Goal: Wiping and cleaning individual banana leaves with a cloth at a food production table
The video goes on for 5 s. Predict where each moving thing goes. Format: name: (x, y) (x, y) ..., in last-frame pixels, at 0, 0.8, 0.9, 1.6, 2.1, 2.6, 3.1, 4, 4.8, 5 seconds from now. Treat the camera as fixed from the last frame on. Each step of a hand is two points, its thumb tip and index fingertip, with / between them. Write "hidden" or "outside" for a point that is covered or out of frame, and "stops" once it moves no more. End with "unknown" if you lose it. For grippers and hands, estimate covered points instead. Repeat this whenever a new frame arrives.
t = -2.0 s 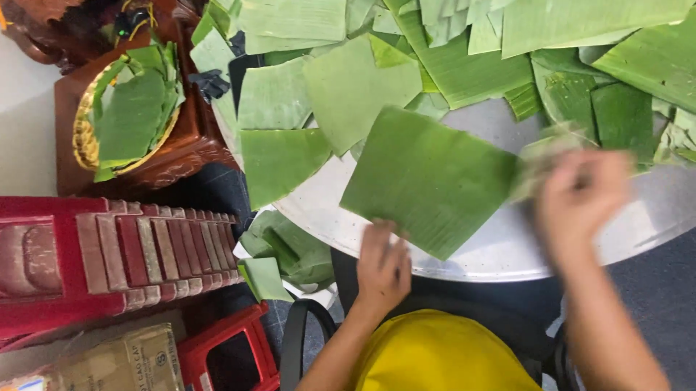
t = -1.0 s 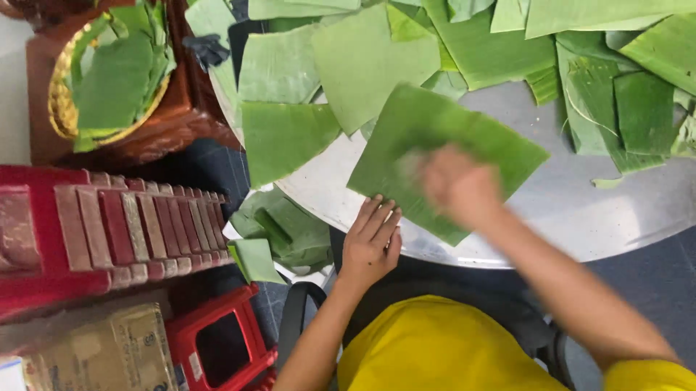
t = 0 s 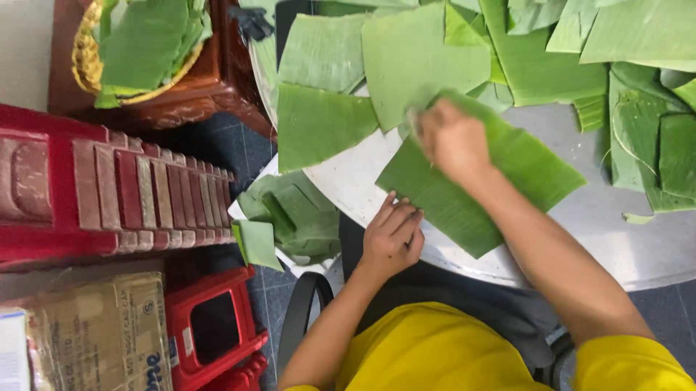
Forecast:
small beige wiping cloth: (419, 117) (543, 134) (462, 187) (505, 199) (510, 187) (512, 175) (489, 168) (415, 189) (482, 126) (430, 221)
left hand: (417, 221)/(424, 213) (423, 224)/(426, 220) (423, 223)/(425, 220) (507, 226)/(532, 147) (503, 226)/(532, 146) (448, 219)/(454, 140) (449, 218)/(445, 142) (429, 223)/(405, 142) (425, 205)/(414, 155) (408, 184)/(412, 152)
right hand: (420, 129)/(430, 133) (536, 151)/(545, 144) (466, 198)/(468, 199) (507, 202)/(505, 199) (515, 197)/(511, 195) (513, 179)/(516, 174) (490, 170)/(492, 164) (419, 192)/(425, 199) (485, 135)/(490, 138) (436, 234)/(432, 225)

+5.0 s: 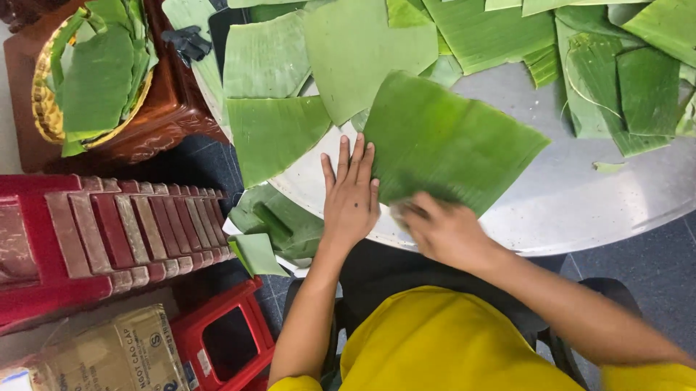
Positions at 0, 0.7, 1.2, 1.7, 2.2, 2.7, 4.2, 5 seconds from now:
small beige wiping cloth: (402, 212) (638, 180) (638, 180) (638, 180) (638, 180) (615, 156) (449, 126) (357, 222)
dark green square banana leaf: (451, 150) (409, 156) (248, 253) (298, 237) stops
brown-edged square banana leaf: hidden outside (582, 25) (439, 141) (429, 148) (423, 159) (423, 180) (452, 170)
left hand: (376, 178)/(373, 145) (352, 202)/(349, 176) (232, 280)/(221, 276) (273, 233)/(267, 221) (496, 259)/(480, 203) (400, 248)/(406, 229) (429, 270)/(439, 253) (394, 251)/(395, 238)
right hand: (414, 222)/(409, 214) (615, 34)/(631, 7) (500, 118)/(494, 105) (501, 163)/(532, 112) (491, 215)/(480, 206) (613, 169)/(622, 148) (457, 144)/(432, 138) (366, 208)/(371, 202)

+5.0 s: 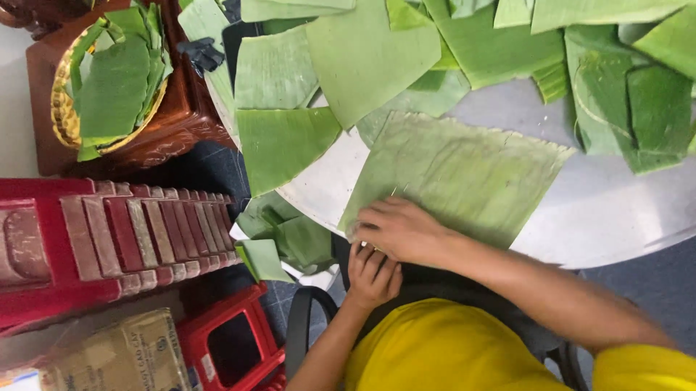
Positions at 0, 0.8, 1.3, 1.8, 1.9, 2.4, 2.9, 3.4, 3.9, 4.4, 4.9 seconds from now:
small beige wiping cloth: (361, 237) (387, 140) (507, 151) (615, 161) (636, 163) (482, 227) (495, 164) (462, 152) (388, 198) (504, 95) (541, 153)
brown-edged square banana leaf: (457, 185) (461, 203) (464, 194) (504, 139) (474, 137) (438, 177) (428, 183) (465, 205) (468, 199) (460, 227) (234, 266)
left hand: (399, 264)/(400, 252) (407, 268)/(404, 260) (497, 288)/(489, 281) (352, 174)/(355, 182) (341, 172)/(345, 181) (400, 262)/(402, 251) (417, 265)/(422, 258) (453, 285)/(452, 274) (446, 280)/(448, 264) (392, 261)/(397, 252) (216, 301)/(214, 296)
right hand: (371, 222)/(376, 215) (416, 150)/(412, 163) unknown

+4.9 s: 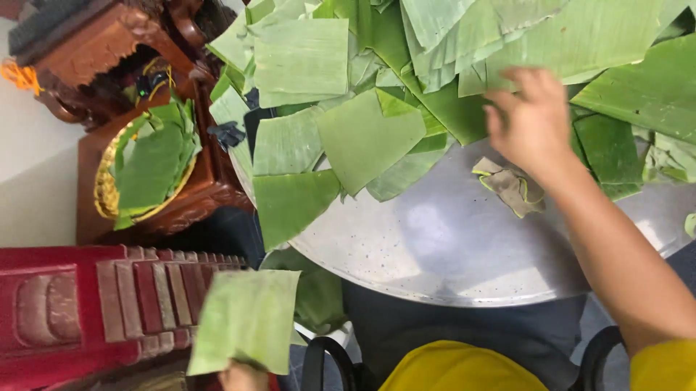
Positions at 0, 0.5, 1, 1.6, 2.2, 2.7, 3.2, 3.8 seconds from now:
small beige wiping cloth: (509, 186) (509, 186) (509, 186) (516, 171) (467, 204) (505, 162) (462, 201) (482, 205)
brown-edged square banana leaf: (247, 320) (280, 300) stops
pale tapered banana leaf: (435, 18) (432, 6) (431, 32) (416, 193) (422, 215) (432, 212) (425, 215) (441, 240)
left hand: (228, 356)/(226, 352) (247, 324)/(229, 326) (285, 286)/(274, 273) (430, 277)/(430, 256) (471, 301)/(467, 273) (458, 289)/(463, 275) (454, 290)/(463, 277) (420, 263)/(398, 229)
right hand: (491, 108)/(488, 96) (432, 88)/(431, 80) (424, 127)/(406, 112) (524, 179)/(519, 167) (474, 207)/(472, 205) (505, 179)/(496, 177) (474, 216)/(462, 211) (491, 214)/(482, 195)

